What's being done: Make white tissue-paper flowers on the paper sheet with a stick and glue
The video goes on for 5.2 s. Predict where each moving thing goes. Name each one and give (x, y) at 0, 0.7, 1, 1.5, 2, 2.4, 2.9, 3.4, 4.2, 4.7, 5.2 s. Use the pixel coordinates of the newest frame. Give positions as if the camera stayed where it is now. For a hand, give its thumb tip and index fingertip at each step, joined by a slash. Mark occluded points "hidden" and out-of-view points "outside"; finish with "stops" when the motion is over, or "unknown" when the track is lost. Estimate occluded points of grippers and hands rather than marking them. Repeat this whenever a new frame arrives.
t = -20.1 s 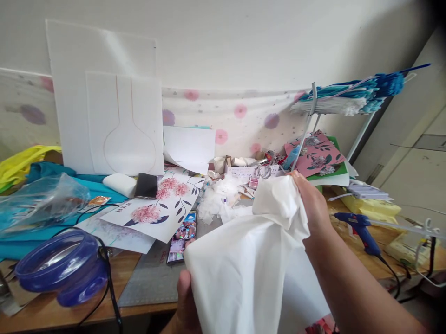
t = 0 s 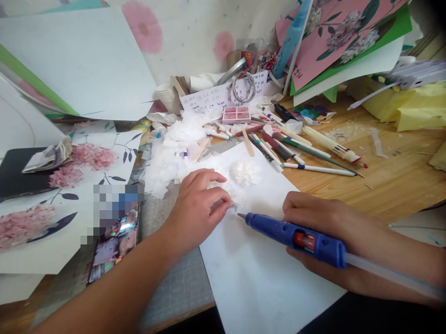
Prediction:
blue hot glue gun: (296, 238) (275, 249) (276, 251) (281, 248) (277, 256) (276, 255) (284, 254) (277, 258) (283, 251) (283, 229) (325, 184)
right hand: (297, 245)/(302, 250) (282, 237)/(288, 249) (284, 237)/(290, 249) (289, 240)/(296, 250) (279, 243)/(285, 251) (281, 245)/(285, 251) (284, 243)/(288, 249) (281, 249)/(288, 254) (287, 246)/(293, 254) (299, 244)/(311, 247) (343, 216)/(331, 205)

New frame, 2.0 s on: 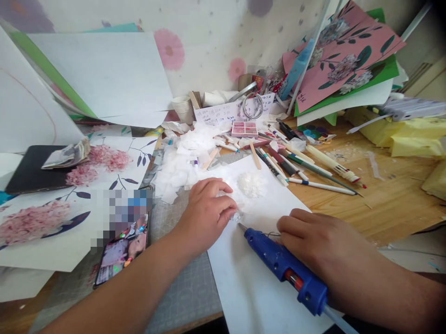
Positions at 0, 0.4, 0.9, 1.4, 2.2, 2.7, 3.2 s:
blue hot glue gun: (286, 266) (284, 266) (292, 265) (285, 269) (291, 262) (291, 239) (331, 200)
right hand: (287, 255)/(293, 262) (288, 256)/(292, 262) (291, 254)/(295, 261) (288, 261)/(295, 266) (294, 257)/(299, 266) (306, 256)/(319, 259) (348, 230)/(337, 219)

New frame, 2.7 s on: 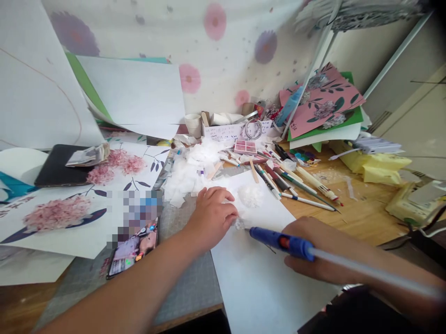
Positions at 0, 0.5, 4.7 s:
blue hot glue gun: (282, 243) (318, 211) (362, 188)
left hand: (233, 215)/(236, 220) (230, 213)/(234, 220) (261, 270)/(263, 272)
right hand: (294, 257)/(303, 259) (324, 233)/(317, 226) (207, 166)/(211, 166)

